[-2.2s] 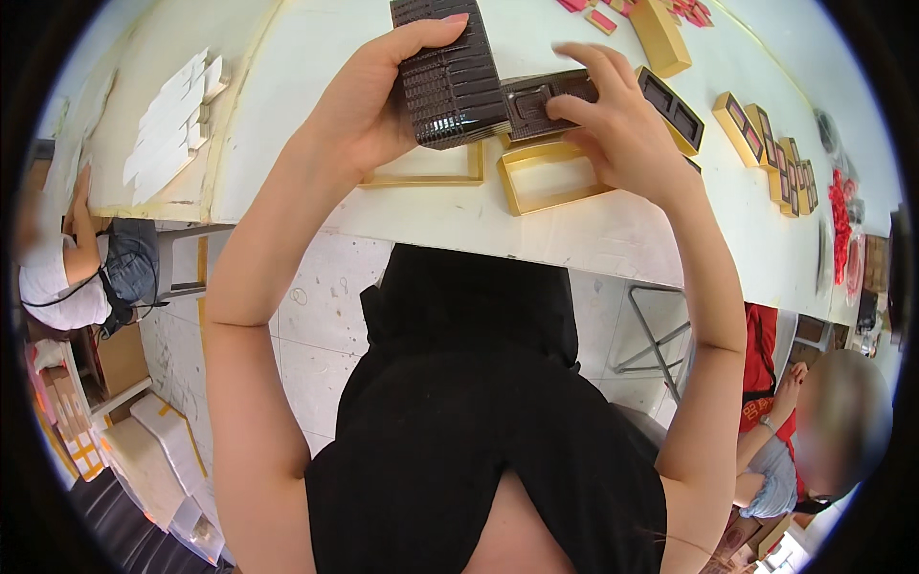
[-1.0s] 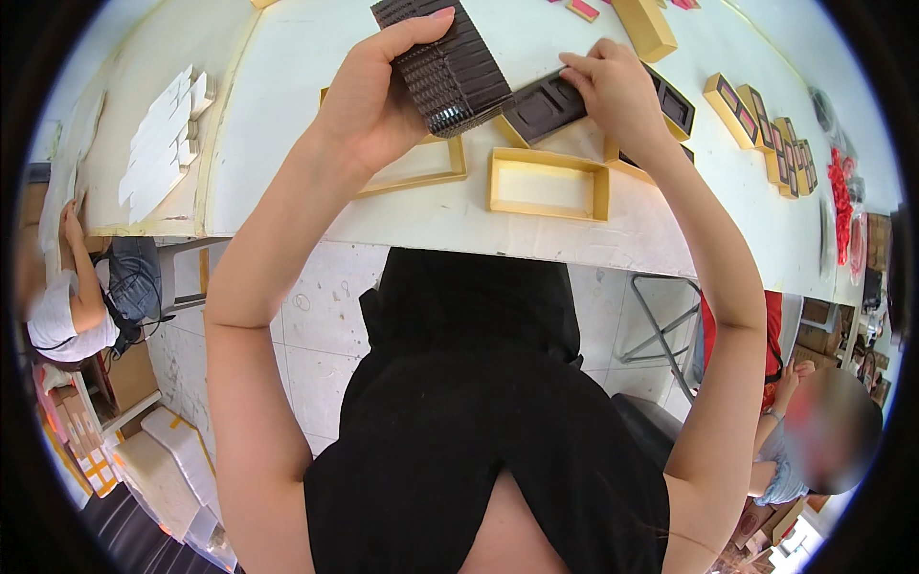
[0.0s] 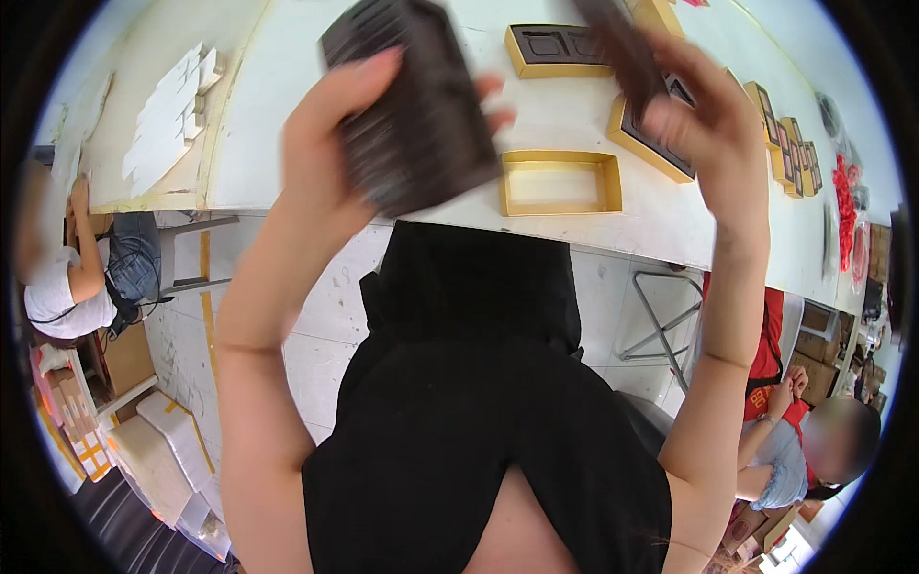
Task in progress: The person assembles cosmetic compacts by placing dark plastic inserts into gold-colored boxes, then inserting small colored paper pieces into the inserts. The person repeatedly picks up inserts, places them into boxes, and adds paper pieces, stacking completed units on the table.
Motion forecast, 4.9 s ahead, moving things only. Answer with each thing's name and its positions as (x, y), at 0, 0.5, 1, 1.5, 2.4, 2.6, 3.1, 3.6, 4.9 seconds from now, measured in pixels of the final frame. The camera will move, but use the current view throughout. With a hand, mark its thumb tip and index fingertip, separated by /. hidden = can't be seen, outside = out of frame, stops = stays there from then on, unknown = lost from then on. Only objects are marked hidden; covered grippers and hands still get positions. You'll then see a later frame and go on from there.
large stack of dark plastic inserts: (412, 108) (438, 203) (438, 202) (336, 209) (307, 199) (309, 200) (305, 198) (318, 207) (290, 133)
small stack of dark plastic inserts: (620, 50) (554, 187) (553, 174) (414, 114) (401, 135) (401, 140) (395, 139) (412, 152) (373, 74)
gold box: (561, 182) (553, 191) (555, 178) (562, 167) (575, 148) stops
left hand: (378, 53)/(460, 52) (430, 185)/(473, 166) (432, 181)/(467, 155) (327, 219)/(326, 152) (273, 194)/(302, 141) (283, 197)/(306, 142) (279, 195)/(306, 140) (298, 210)/(315, 145) (242, 114)/(291, 90)
right hand: (638, 113)/(639, 39) (576, 219)/(555, 162) (533, 237)/(541, 150) (447, 183)/(449, 86) (402, 178)/(388, 114) (404, 181)/(387, 115) (430, 134)/(419, 84) (453, 104)/(460, 104) (402, 88)/(360, 70)

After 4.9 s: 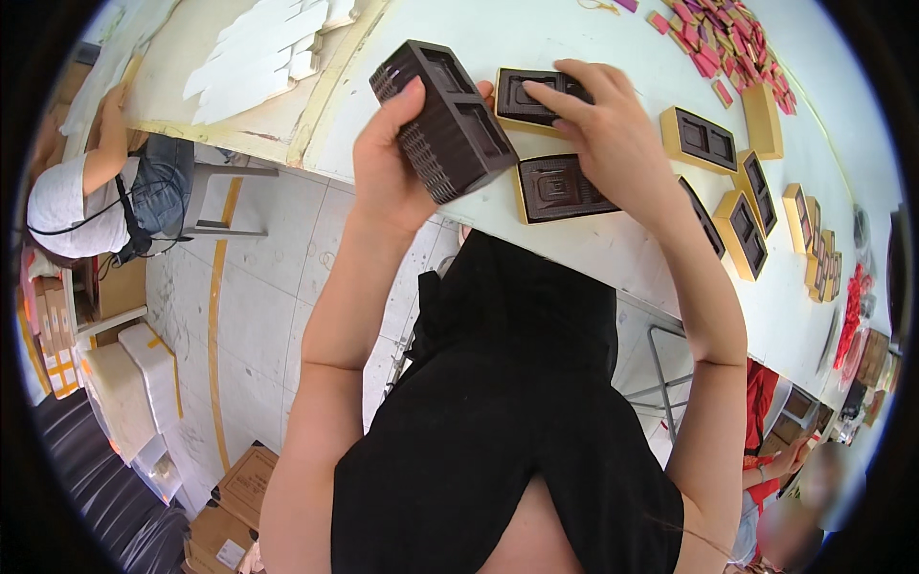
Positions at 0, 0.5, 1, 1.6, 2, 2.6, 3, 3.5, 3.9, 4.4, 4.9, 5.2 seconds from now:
large stack of dark plastic inserts: (444, 121) (445, 127) (460, 125) outside outside stops
gold box: (699, 141) (699, 141) (699, 141) (699, 141) (699, 141) (698, 123) (677, 132) (622, 104) stops
gold box: (570, 188) (570, 188) (570, 188) (588, 172) (619, 175) (667, 146) (662, 154) (660, 161) stops
gold box: (547, 103) (547, 103) (550, 95) (602, 102) (602, 102) (620, 84) (599, 92) (577, 71) stops
gold box: (755, 191) (755, 191) (755, 191) (755, 191) (755, 191) (767, 177) (746, 175) stops
gold box: (741, 234) (741, 234) (741, 234) (741, 234) (743, 223) (761, 207) stops
gold box: (762, 119) (762, 119) (762, 119) (762, 119) (762, 119) (762, 119) (763, 151) (723, 150) (723, 150) (723, 150) (718, 141) (722, 142)
pink and gold paper piece: hidden hidden hidden hidden (727, 95) (727, 95) (727, 95) (727, 95) (734, 96) (760, 148) stops
left hand: (408, 79)/(459, 75) (428, 94)/(467, 79) (449, 93)/(474, 79) outside (638, 213)/(693, 139) (669, 190)/(706, 144) (665, 192)/(695, 153) (704, 222)/(738, 173) (705, 224)/(732, 168) (707, 223)/(733, 165) outside outside
right hand: (567, 121)/(536, 87) (588, 81)/(597, 88) (552, 120)/(556, 56) (543, 154)/(555, 89) (714, 236)/(753, 190) (765, 157)/(782, 151) (780, 184)/(779, 173) (753, 133)/(755, 124) (725, 97)/(718, 84) (755, 177)/(751, 147) (735, 186)/(741, 151) (739, 185)/(747, 155)

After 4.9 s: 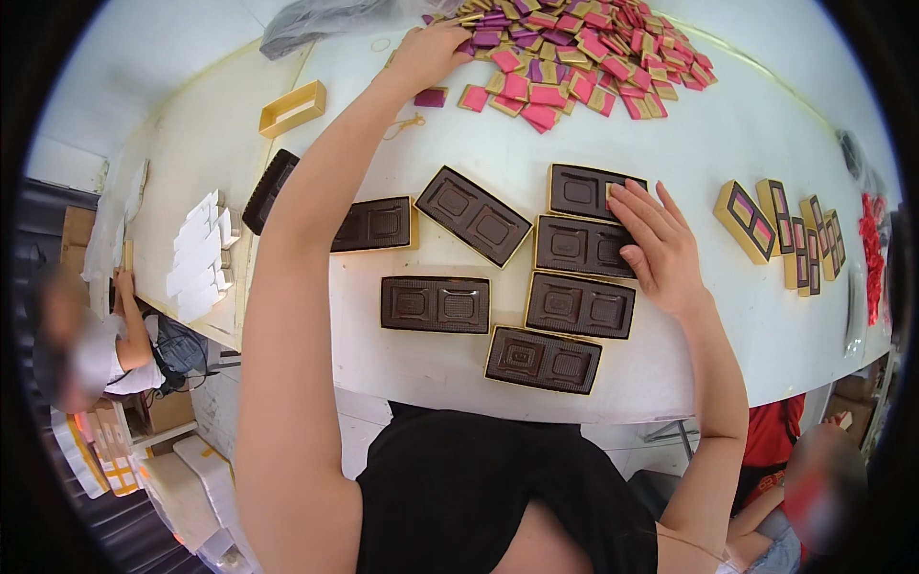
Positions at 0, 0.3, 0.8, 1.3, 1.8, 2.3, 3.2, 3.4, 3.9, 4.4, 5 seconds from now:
gold box: (586, 247) (586, 247) (586, 247) (586, 247) (586, 247) (586, 247) (580, 247) (577, 247) (602, 237) (607, 233) (744, 204)
gold box: (596, 194) (597, 195) (595, 192) (597, 190) (597, 187) (728, 180) (752, 172) stops
pink and gold paper piece: (616, 197) (621, 199) (627, 202) (618, 197) (619, 194) (665, 198) (745, 208) (745, 208) (745, 208) (745, 208) hidden
purple and gold paper piece: hidden (503, 57) (544, 113) (592, 192) (584, 188) (734, 169) (739, 179) (739, 179) (739, 179) (739, 179) hidden
pink and gold paper piece: hidden hidden hidden hidden (559, 117) (600, 156) (602, 254) (598, 255) (624, 240) hidden hidden
purple and gold paper piece: hidden hidden hidden hidden hidden hidden hidden hidden (598, 246) (595, 239) (685, 201)
left hand: (468, 50)/(469, 29) (490, 47)/(495, 43) (585, 149)/(608, 141) (550, 226)/(584, 190) (564, 124)/(560, 93) (594, 128)/(593, 131) (538, 74)/(539, 57) (544, 72)/(538, 61) (555, 254)/(576, 247) (570, 230)/(581, 203) (518, 120)/(530, 111)
right hand: (619, 245)/(616, 199) (623, 244)/(623, 201) (643, 220)/(642, 190) (621, 227)/(627, 194) (624, 224)/(630, 193) (740, 203)/(746, 179) (584, 288)/(597, 244) (580, 304)/(594, 245) (627, 262)/(616, 224) (599, 281)/(596, 231) (675, 209)/(708, 167)

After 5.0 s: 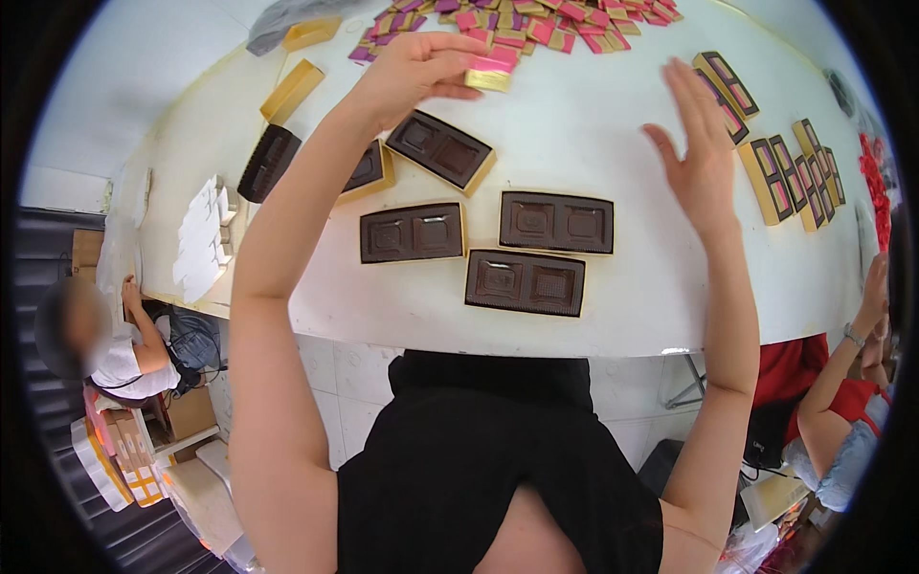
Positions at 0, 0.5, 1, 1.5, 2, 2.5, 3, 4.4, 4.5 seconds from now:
gold box: (524, 283) (524, 283) (524, 283) (524, 283) (524, 283) (524, 283) (524, 283) (583, 188) (585, 182)
gold box: (556, 222) (556, 222) (538, 216) (548, 160) (551, 161) (549, 160) (559, 160) (726, 111) (726, 111)
purple and gold paper piece: (651, 108) (705, 89) (705, 89) (705, 89) (705, 89) (705, 89) (705, 89) hidden hidden
pink and gold paper piece: (490, 70) (597, 204) (567, 213) (570, 156) (569, 155) (568, 156) hidden (718, 135) (718, 135)
purple and gold paper piece: hidden hidden hidden (438, 55) (527, 158) (534, 156) (531, 159) (693, 105) (693, 105)
left hand: (471, 59)/(485, 52) (516, 122)/(521, 86) (528, 167)/(516, 132) (433, 38)/(437, 34) (549, 143)/(547, 135) (496, 185)/(520, 164) (469, 38)/(475, 18) (551, 200)/(552, 146) (553, 170)/(546, 122)
right hand: (647, 123)/(666, 69) (621, 223)/(606, 196) (587, 256)/(583, 204) (607, 180)/(579, 149) (609, 181)/(575, 149) (605, 188)/(572, 150) (560, 197)/(541, 156) (623, 194)/(608, 176) (623, 193)/(608, 174)

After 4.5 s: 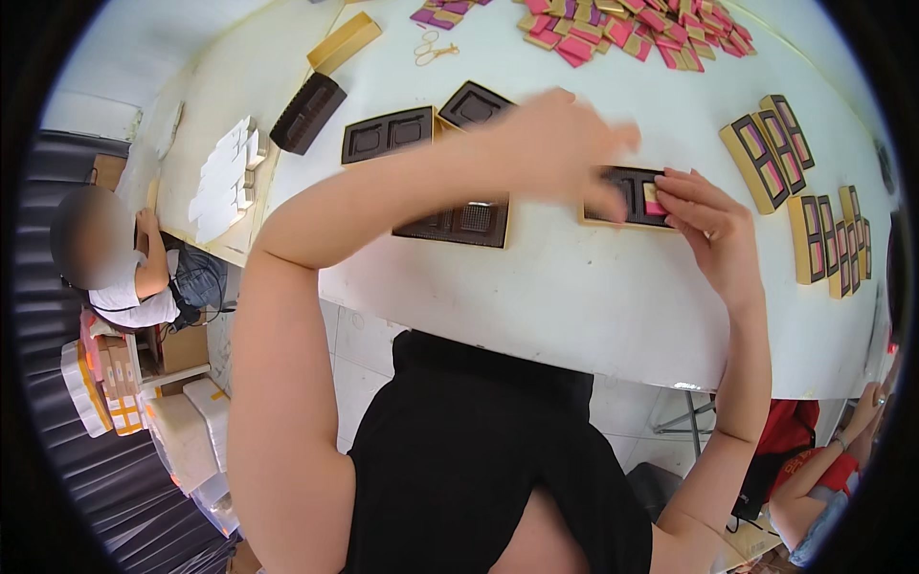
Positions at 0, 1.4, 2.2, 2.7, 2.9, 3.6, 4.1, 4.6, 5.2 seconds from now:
gold box: (478, 109) (470, 102) (590, 149) (590, 149) (590, 149) (584, 155) (572, 152) stops
gold box: (636, 197) (627, 155) (747, 133) (752, 140) stops
pink and gold paper piece: (656, 198) (648, 159) (723, 154) (761, 154) stops
purple and gold paper piece: hidden (612, 138) (706, 122) (753, 117) stops
pink and gold paper piece: hidden hidden (578, 45) (633, 149) (629, 143) (616, 157) (598, 159) stops
purple and gold paper piece: hidden hidden hidden hidden hidden (476, 38) (547, 127) (576, 172) (565, 141)
left hand: (604, 177)/(605, 126) (563, 180)/(593, 104) (577, 47)/(566, 33) (573, 91)/(564, 93) (474, 36)/(460, 23) (475, 27)/(491, 23) (540, 108)/(546, 98) (551, 154)/(553, 140) (516, 159)/(562, 135)
right hand: (669, 215)/(659, 193) (644, 210)/(647, 150) (717, 141)/(740, 102) (644, 163)/(635, 131) (643, 161)/(627, 131) (618, 167)/(616, 148) (603, 189)/(605, 149) stops

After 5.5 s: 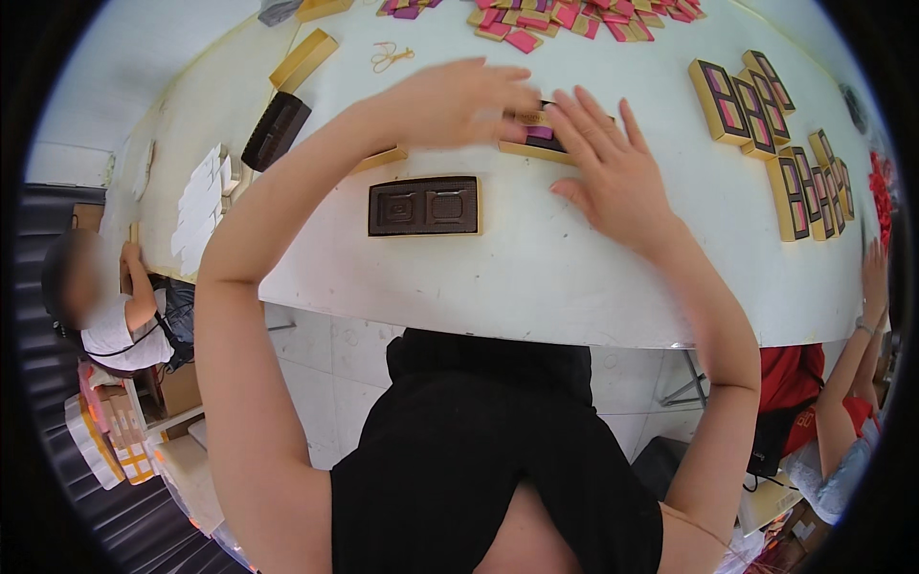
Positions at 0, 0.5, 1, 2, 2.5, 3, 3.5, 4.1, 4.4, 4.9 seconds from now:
gold box: (553, 135) (682, 89) stops
gold box: (425, 205) (425, 205) (416, 205) (544, 144) (557, 146) (557, 149) (639, 96) (685, 92) stops
gold box: (378, 155) (378, 155) (378, 155) (378, 155) (378, 155) (378, 155) (384, 144) (541, 128) stops
pink and gold paper piece: (606, 125) (656, 112) (695, 104) (695, 104) (695, 104) (695, 104) hidden hidden hidden hidden
purple and gold paper piece: (540, 128) (619, 93) (679, 71) (679, 71) (679, 71) (679, 71) hidden hidden hidden hidden
pink and gold paper piece: hidden (537, 40) (533, 187) (569, 140) (583, 142) (584, 148) hidden hidden hidden hidden
purple and gold paper piece: hidden hidden hidden hidden (557, 109) (549, 147) (629, 85) hidden hidden hidden
purple and gold paper piece: hidden hidden hidden hidden hidden hidden hidden hidden (412, 7) (451, 29)
left hand: (513, 122)/(535, 87) (518, 26)/(522, 28) (402, 221)/(426, 177) (422, 5)/outside (553, 86)/(556, 78) (528, 147)/(533, 133) (411, 173)/(413, 111) outside (419, 15)/outside (437, 23)/outside
right hand: (566, 174)/(558, 121) (640, 105)/(665, 62) (550, 198)/(541, 182) (577, 174)/(579, 147) (596, 166)/(596, 149) (575, 175)/(570, 132) (637, 123)/(639, 80) (655, 102)/(671, 68) stops

